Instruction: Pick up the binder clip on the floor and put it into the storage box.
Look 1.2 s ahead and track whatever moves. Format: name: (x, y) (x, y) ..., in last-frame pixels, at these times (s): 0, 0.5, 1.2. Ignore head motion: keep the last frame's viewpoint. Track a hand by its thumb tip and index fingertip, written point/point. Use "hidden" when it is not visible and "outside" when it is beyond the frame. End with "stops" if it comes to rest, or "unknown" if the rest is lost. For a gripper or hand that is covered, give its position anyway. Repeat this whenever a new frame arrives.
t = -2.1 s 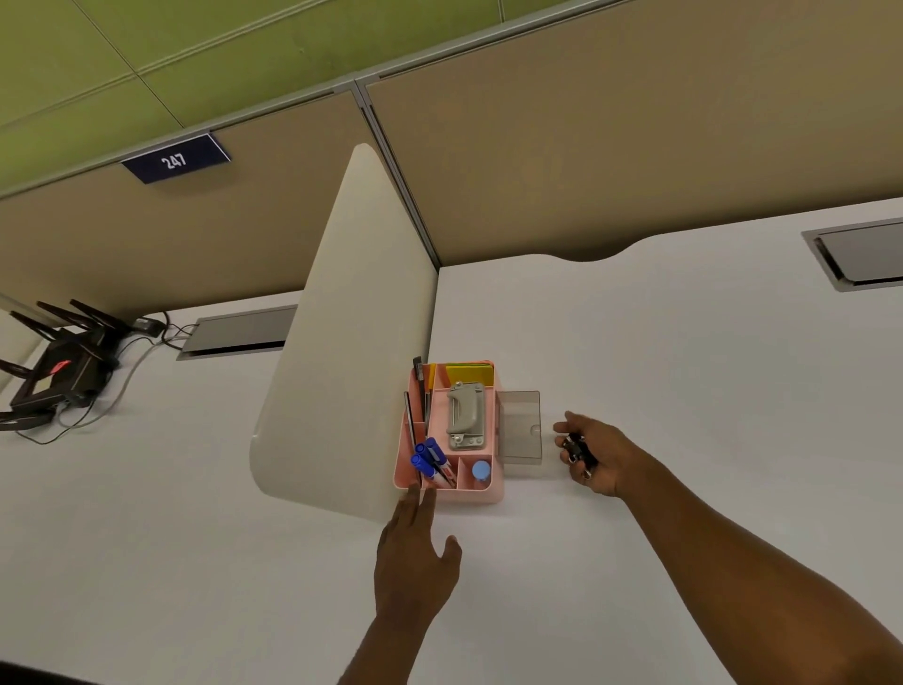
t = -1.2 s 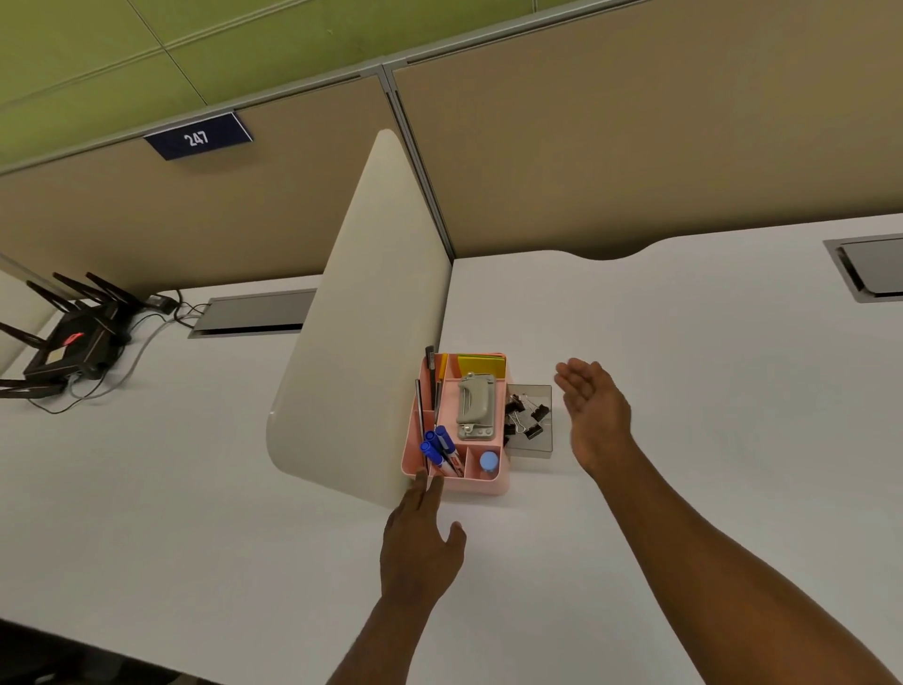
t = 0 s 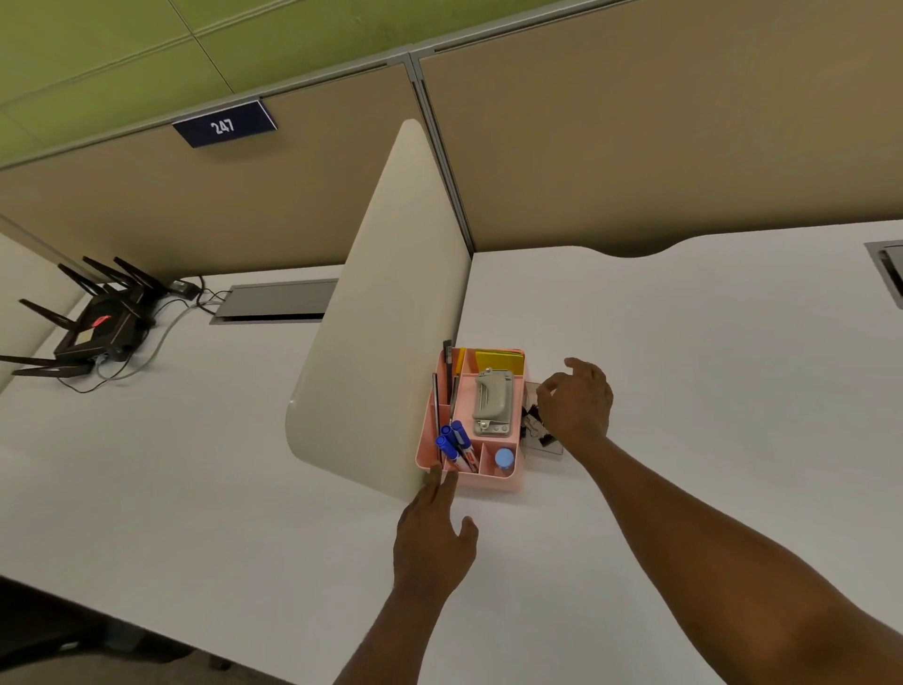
right hand: (550, 386)/(549, 389) (585, 420)/(576, 422) (526, 449)/(527, 447)

